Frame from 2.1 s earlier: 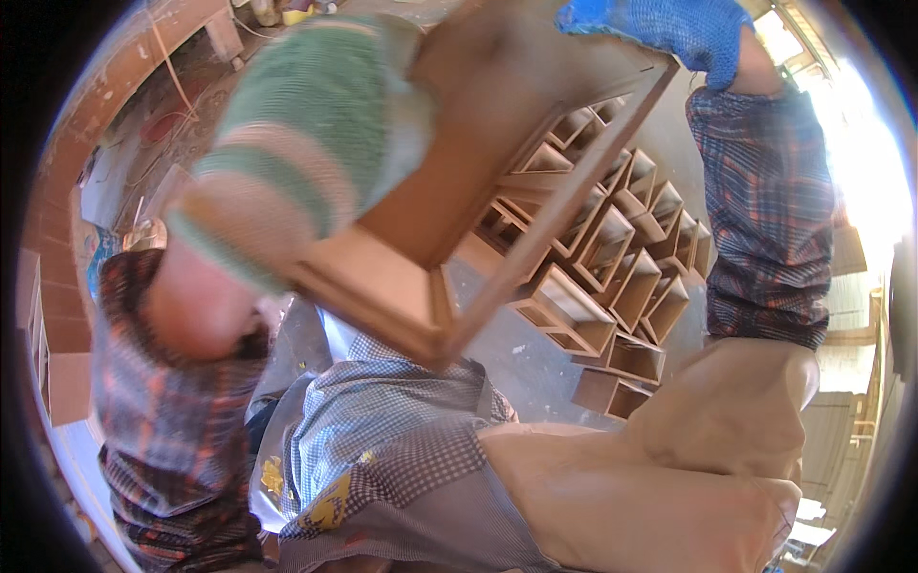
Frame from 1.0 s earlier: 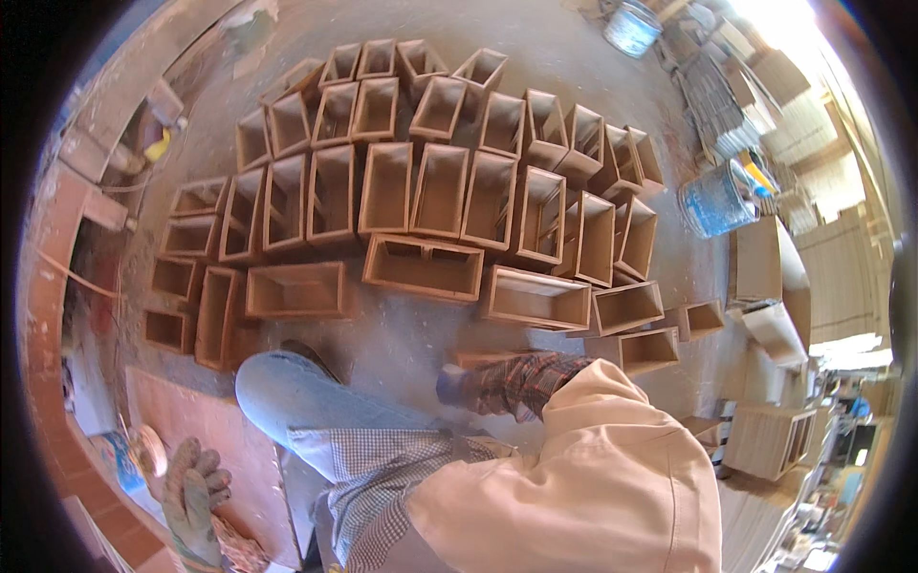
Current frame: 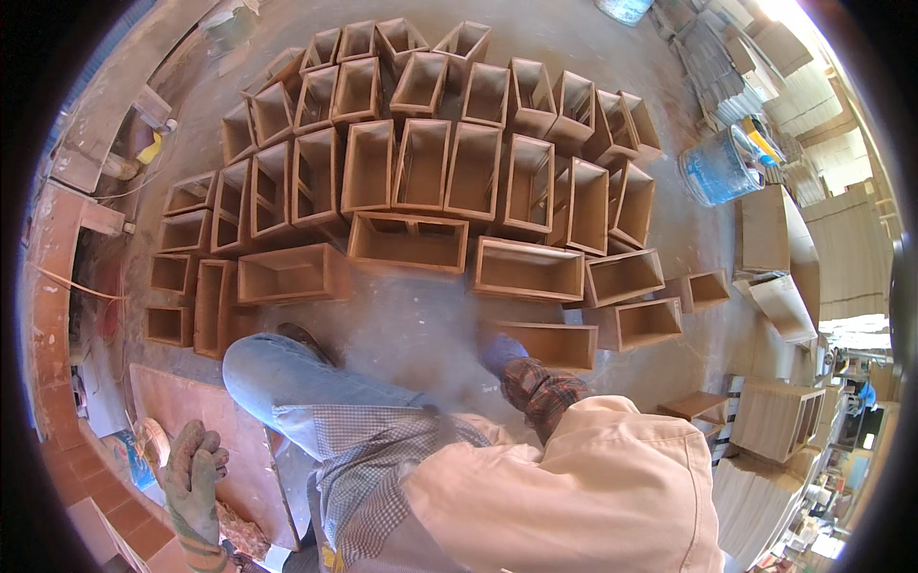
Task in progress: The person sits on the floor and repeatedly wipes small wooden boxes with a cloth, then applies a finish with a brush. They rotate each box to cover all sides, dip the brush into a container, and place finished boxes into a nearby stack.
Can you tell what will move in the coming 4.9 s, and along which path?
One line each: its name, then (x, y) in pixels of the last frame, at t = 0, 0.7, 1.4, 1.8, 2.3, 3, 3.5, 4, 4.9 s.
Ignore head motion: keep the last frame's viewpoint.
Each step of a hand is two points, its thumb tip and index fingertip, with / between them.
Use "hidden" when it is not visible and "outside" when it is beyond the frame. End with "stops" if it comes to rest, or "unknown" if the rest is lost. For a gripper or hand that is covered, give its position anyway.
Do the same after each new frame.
open wooden box with cut-out side: (542, 347) (592, 332) (616, 325) (612, 317) hidden hidden hidden hidden hidden
open wooden box with cut-out side: hidden hidden hidden hidden outside outside outside (203, 491) (183, 516)
small open wooden box: (641, 324) (664, 321) (691, 309) (690, 314) hidden hidden hidden hidden hidden
wooden-handled paintbrush: hidden hidden hidden hidden (144, 477) (144, 477) (144, 477) (144, 439) (126, 454)
left hand: (204, 452)/(197, 425) (212, 443)/(206, 418) (223, 448)/(215, 420) (245, 501)/(229, 479) outside outside outside (265, 510)/(255, 504) (206, 506)/(186, 521)
right hand: (487, 351)/(492, 349) (541, 345)/(549, 338) (574, 344)/(578, 337) (577, 328)/(583, 326) (391, 244)/(406, 239) (253, 455)/(248, 444) (163, 417)/(151, 394) (162, 421)/(156, 403) (136, 424)/(131, 417)

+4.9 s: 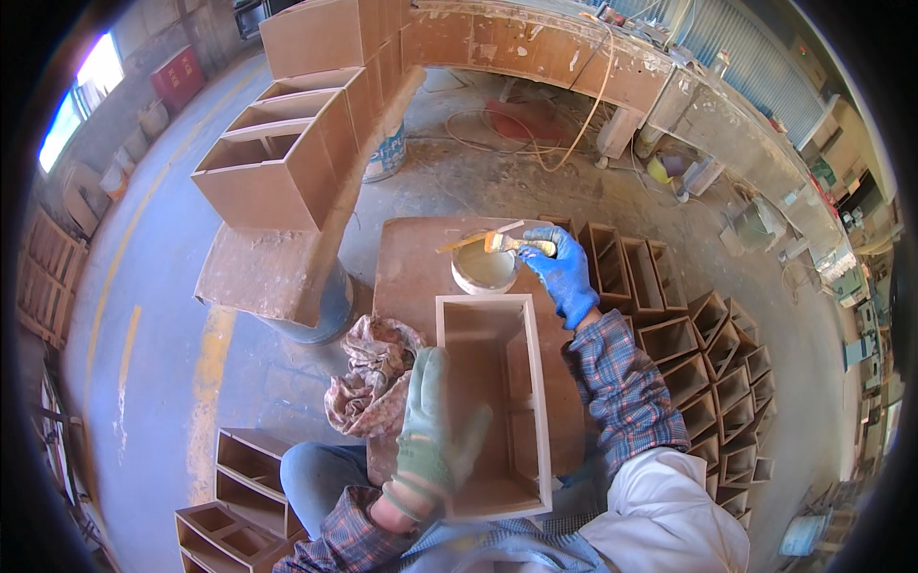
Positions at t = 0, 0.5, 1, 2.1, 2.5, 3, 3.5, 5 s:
open wooden box with cut-out side: (491, 401) (490, 401) (491, 405) (493, 408) (494, 408) (494, 409) (496, 417) (508, 421)
wooden-handled paintbrush: (519, 245) (509, 257) (532, 261) (607, 405) (587, 306) (598, 384) (629, 546) (636, 483)
left hand: (482, 416)/(436, 357) (475, 416)/(434, 356) (479, 410)/(429, 353) (465, 396)/(426, 350) (467, 404)/(428, 354) (468, 403)/(428, 355) (467, 390)/(432, 343) (453, 388)/(428, 342)
right hand: (523, 249)/(527, 237) (501, 254)/(512, 251) (531, 255)/(538, 252) (614, 371)/(614, 359) (598, 283)/(596, 278) (608, 351)/(610, 346) (630, 496)/(634, 480) (605, 471)/(612, 458)

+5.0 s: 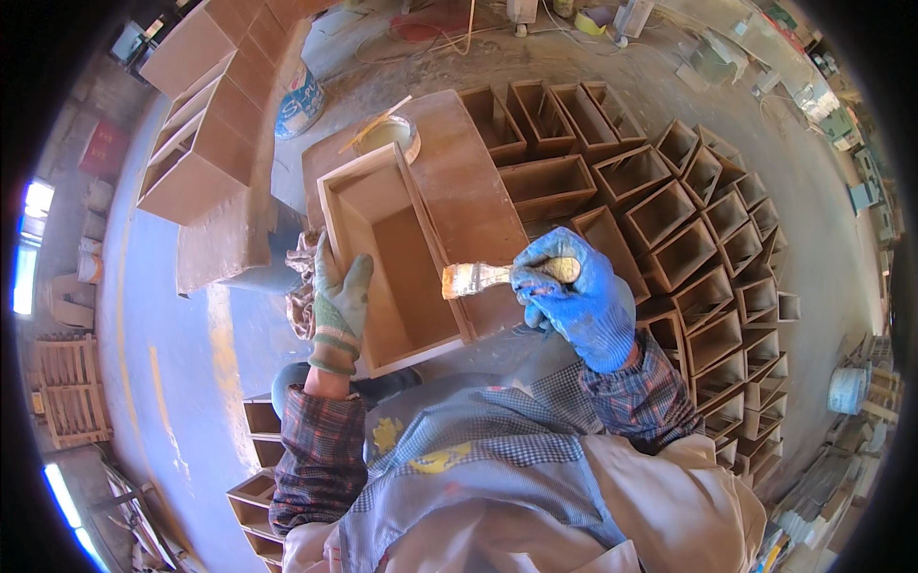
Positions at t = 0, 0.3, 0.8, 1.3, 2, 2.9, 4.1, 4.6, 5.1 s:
open wooden box with cut-out side: (390, 258) (392, 258) (393, 252) (394, 253) (397, 232) (389, 238) (367, 218) (377, 222) (370, 270)
wooden-handled paintbrush: (509, 274) (554, 332) (469, 150) (509, 190) (491, 342) (498, 342) (576, 194) (555, 247) (623, 213)
left hand: (364, 256)/(337, 226) (363, 256)/(319, 230) (437, 367)/(435, 336) (439, 367)/(439, 343) (429, 331)/(433, 318) (432, 338)/(439, 321) (283, 226)/(289, 190) (300, 221)/(307, 183) (475, 228)/(455, 219)
right hand: (525, 289)/(528, 273) (579, 333)/(578, 313) (475, 153)/(482, 142) (528, 189)/(529, 179) (536, 385)/(529, 323) (554, 378)/(547, 324) (610, 237)/(605, 207) (604, 277)/(600, 243) (668, 227)/(649, 221)

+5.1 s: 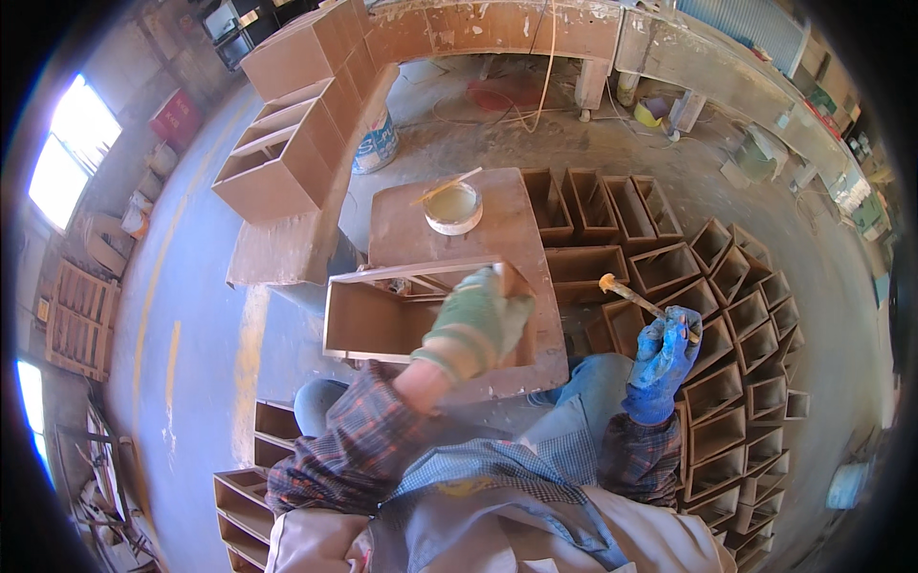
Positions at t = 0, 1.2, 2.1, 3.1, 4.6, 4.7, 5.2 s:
open wooden box with cut-out side: (423, 312) (442, 322) (441, 316) (439, 314) (437, 296) stops
wooden-handled paintbrush: (643, 302) (476, 190) (585, 346) (584, 282) (594, 281) (572, 261) (516, 219)
left hand: (518, 297)/(503, 286) (431, 372)/(440, 353) (446, 365)/(428, 346) (447, 363)/(426, 349) (413, 295)/(408, 313) (416, 299)/(409, 316) (411, 318)/(402, 324)
right hand: (678, 317)/(664, 311) (473, 188)/(480, 187) (613, 351)/(611, 332) (600, 280)/(603, 274) (620, 275)/(619, 274) (598, 254)/(597, 252) (522, 209)/(526, 207)

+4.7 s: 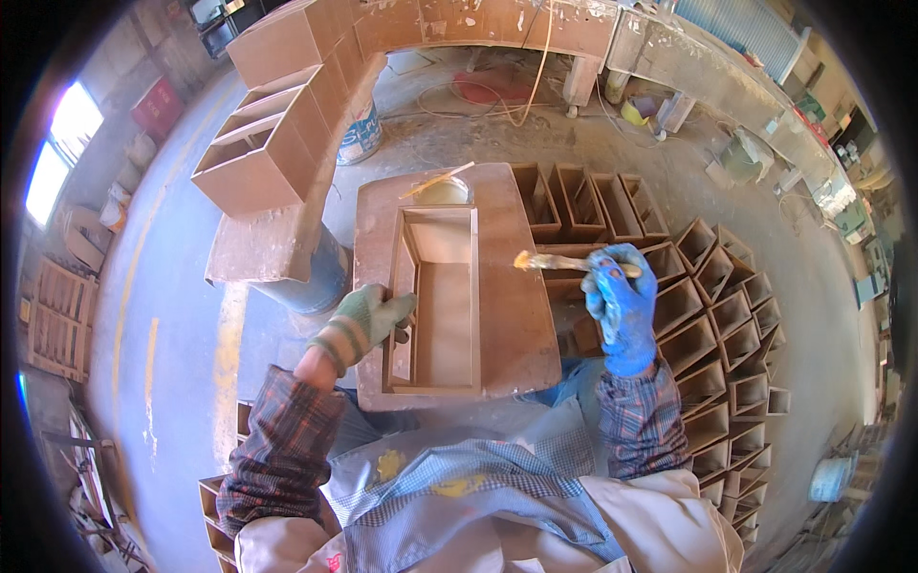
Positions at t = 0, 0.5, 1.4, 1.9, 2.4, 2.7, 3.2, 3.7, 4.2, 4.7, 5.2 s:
wooden-handled paintbrush: (574, 264) (516, 218) (522, 300) (511, 230) (500, 252) (508, 312) (514, 309) (517, 320) (520, 322) (520, 319) (520, 338)
left hand: (409, 299)/(400, 316) (405, 319)/(393, 325) (421, 401)/(425, 378) (423, 403)/(427, 386) (427, 403)/(425, 397) (425, 406)/(431, 389) (427, 400)/(428, 390) (424, 404)/(428, 389) (437, 402)/(424, 389) (437, 408)/(425, 388) (438, 398)/(426, 384)
right hand: (601, 257)/(598, 256) (523, 208)/(526, 207) (525, 296)/(532, 295) (515, 227)/(523, 227) (501, 256)/(510, 250) (511, 313)/(522, 305) (523, 302)/(531, 303) (527, 318)/(530, 314) (527, 340)/(524, 329) (532, 338)/(527, 327) (534, 340)/(535, 331)

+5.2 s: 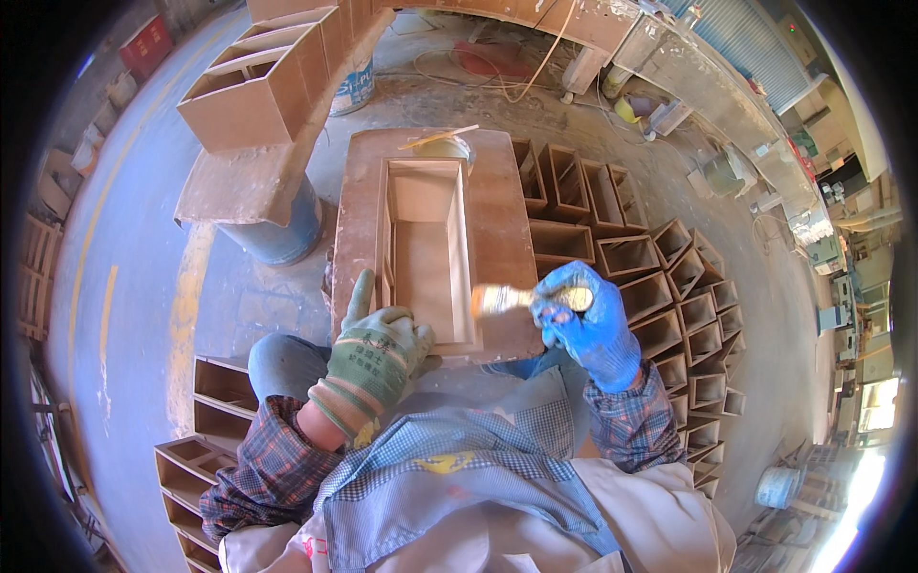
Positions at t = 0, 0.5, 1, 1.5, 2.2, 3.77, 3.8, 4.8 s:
open wooden box with cut-out side: (429, 255) (407, 238) (406, 238) (409, 238) (408, 241) (430, 240) stops
wooden-handled paintbrush: (531, 299) (489, 162) (476, 151) (543, 275) (520, 309) (503, 356) (491, 362) (567, 318)
left hand: (429, 358)/(417, 343) (416, 343)/(401, 334) (411, 347)/(401, 341) (417, 338)/(404, 330) (415, 339)/(402, 328) (408, 329)/(429, 281) (407, 326)/(429, 281) (397, 308)/(427, 284)
right hand: (546, 303)/(545, 295) (500, 153)/(505, 156) (464, 151)/(473, 153) (564, 278)/(563, 267) (533, 310)/(535, 303) (519, 370)/(528, 352) (504, 379)/(514, 361) (560, 351)/(572, 332)

